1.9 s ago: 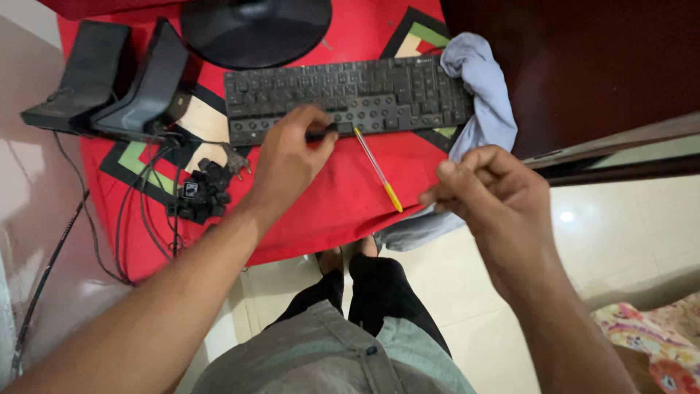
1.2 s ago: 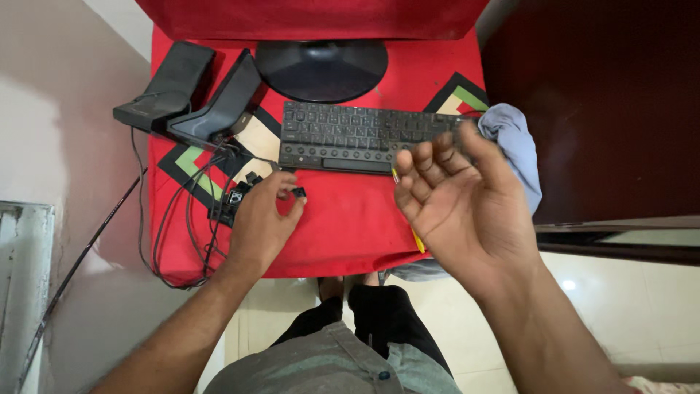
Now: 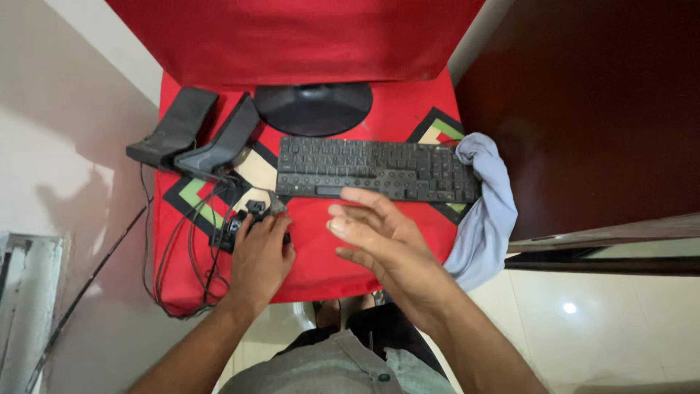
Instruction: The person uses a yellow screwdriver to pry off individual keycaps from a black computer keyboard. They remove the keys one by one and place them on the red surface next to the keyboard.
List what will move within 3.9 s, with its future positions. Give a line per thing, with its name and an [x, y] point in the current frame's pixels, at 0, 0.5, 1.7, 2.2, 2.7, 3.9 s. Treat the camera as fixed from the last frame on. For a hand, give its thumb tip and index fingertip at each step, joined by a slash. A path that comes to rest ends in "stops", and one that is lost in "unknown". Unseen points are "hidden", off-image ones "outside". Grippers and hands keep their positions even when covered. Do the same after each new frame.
yellow and clear screwdriver: [391, 244] [391, 244] hidden hidden hidden [386, 230]
left hand: [289, 245]/[289, 220] [291, 246]/[293, 217] [431, 99]/[456, 90] [421, 104]/[446, 92] [398, 155]/[411, 129] [340, 223]/[339, 188]
right hand: [346, 222]/[342, 200] [355, 204]/[357, 207] [494, 81]/[357, 92] [475, 90]/[353, 99] [397, 144]/[355, 147] [391, 249]/[396, 233]

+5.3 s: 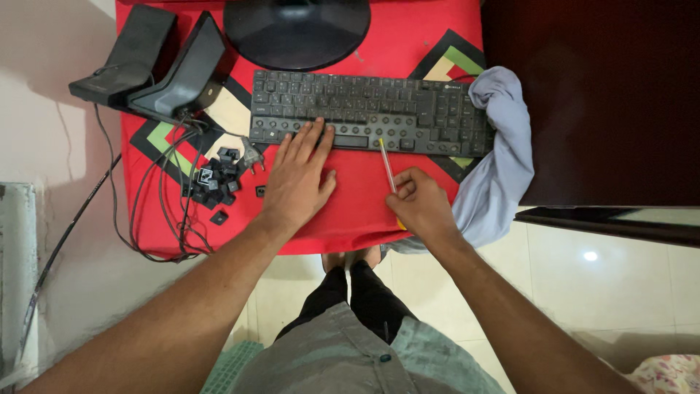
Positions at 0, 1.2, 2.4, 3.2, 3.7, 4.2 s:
yellow and clear screwdriver: [392, 184] [392, 185] [391, 184] [392, 183] [387, 142] [387, 136]
right hand: [390, 199]/[398, 185] [390, 201]/[398, 187] [389, 199]/[397, 187] [391, 199]/[397, 187] [392, 155]/[388, 137] [390, 142]/[384, 125]

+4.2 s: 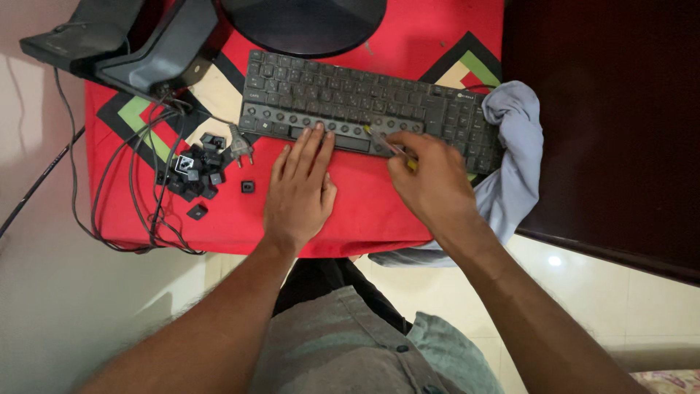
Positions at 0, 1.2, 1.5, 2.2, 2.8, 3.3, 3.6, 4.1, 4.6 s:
yellow and clear screwdriver: [394, 150] [365, 161] [365, 157] [360, 152] [358, 148] [353, 143] [352, 141] [351, 143] [352, 160]
left hand: [327, 177]/[328, 134] [324, 176]/[324, 129] [324, 175]/[324, 127] [339, 128]/[353, 97] [347, 119]/[362, 95] [342, 110]/[358, 91] [344, 106]/[356, 91] [345, 107]/[355, 90] [346, 102]/[351, 88]
right hand: [397, 158]/[391, 137] [361, 174]/[368, 159] [360, 167]/[358, 167] [356, 155]/[345, 164] [355, 140]/[353, 152] [350, 153]/[357, 139] [351, 152]/[358, 139] [350, 153]/[359, 147] [354, 167]/[358, 155]

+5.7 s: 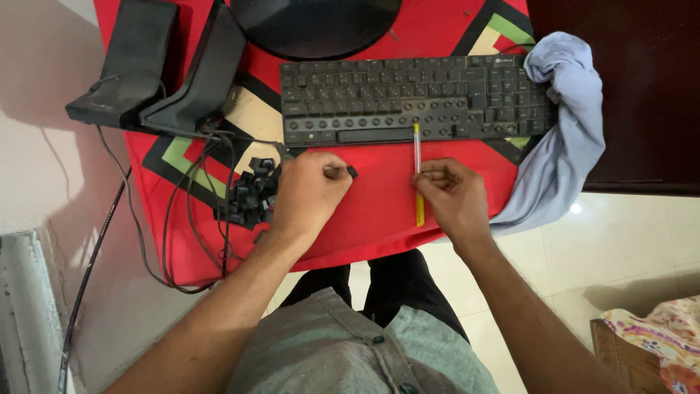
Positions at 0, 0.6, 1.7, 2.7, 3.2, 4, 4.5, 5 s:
yellow and clear screwdriver: [418, 175] [425, 170] [366, 177] [412, 189] [411, 186] [431, 136] [426, 123] [425, 119]
black keycap: hidden [309, 201] [336, 178] [342, 173] [342, 173] hidden hidden hidden
left hand: [344, 174]/[346, 169] [281, 175]/[288, 169] [339, 184]/[339, 168] [364, 271]/[361, 255] [364, 267]/[371, 262] [380, 167]/[376, 129] [399, 181]/[391, 124] [401, 181]/[393, 123]
right hand: [420, 180]/[419, 172] [428, 176]/[423, 170] [357, 193]/[357, 169] [398, 188]/[404, 192] [404, 190]/[402, 191] [437, 146]/[436, 130] [433, 132]/[430, 116] [431, 127]/[429, 111]

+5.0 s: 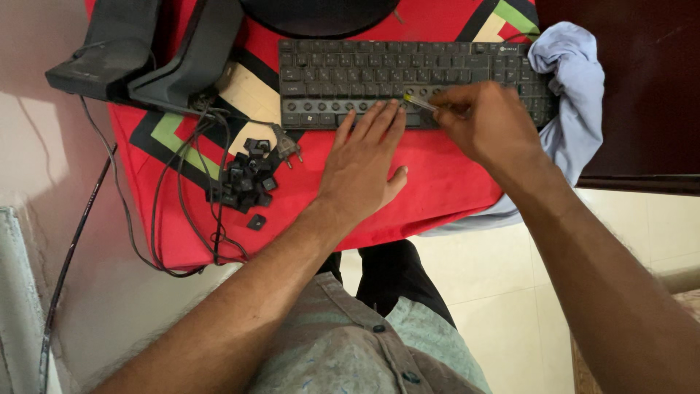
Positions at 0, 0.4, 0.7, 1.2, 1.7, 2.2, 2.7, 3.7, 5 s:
yellow and clear screwdriver: [432, 107] [435, 101] [434, 96] [434, 98] [423, 119] [436, 101] [431, 117] [428, 120] [427, 153]
left hand: [404, 170]/[399, 110] [405, 171]/[400, 109] [403, 171]/[400, 110] [403, 170]/[397, 108] [403, 168]/[397, 106] [392, 151]/[400, 101] [369, 145]/[400, 103] [372, 152]/[406, 109] [399, 106]/[401, 95]
right hand: [438, 115]/[437, 99] [445, 110]/[439, 94] [448, 96]/[438, 87] [444, 102]/[437, 92] [426, 125]/[425, 121] [448, 104]/[444, 95] [436, 124]/[437, 116] [430, 126]/[430, 121] [433, 160]/[431, 149]

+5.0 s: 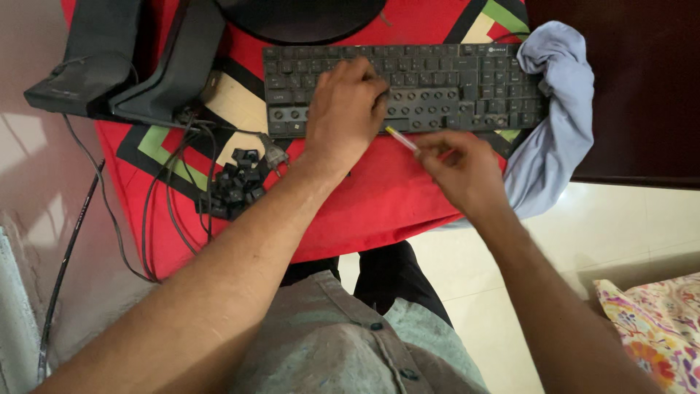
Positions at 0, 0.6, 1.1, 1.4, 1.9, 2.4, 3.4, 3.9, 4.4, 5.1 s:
yellow and clear screwdriver: [415, 149] [430, 163] [433, 160] stops
black keycap: hidden [374, 71] [362, 90] [350, 96] hidden hidden [326, 129] [334, 177] [339, 175] [346, 173]
left hand: [384, 102]/[386, 91] [371, 83]/[371, 77] [359, 101]/[358, 94] [347, 109]/[343, 101] [446, 27]/[445, 17] [472, 18]/[457, 17] [337, 141]/[324, 118] [338, 187]/[335, 170] [371, 166]/[372, 160] [355, 180]/[347, 176]
right hand: [421, 155]/[419, 144] [441, 168]/[427, 174] [444, 165]/[429, 172] [445, 164]/[430, 172] [444, 162]/[431, 172] [446, 161]/[431, 170] [448, 158]/[432, 170] [444, 158]/[430, 169] stops

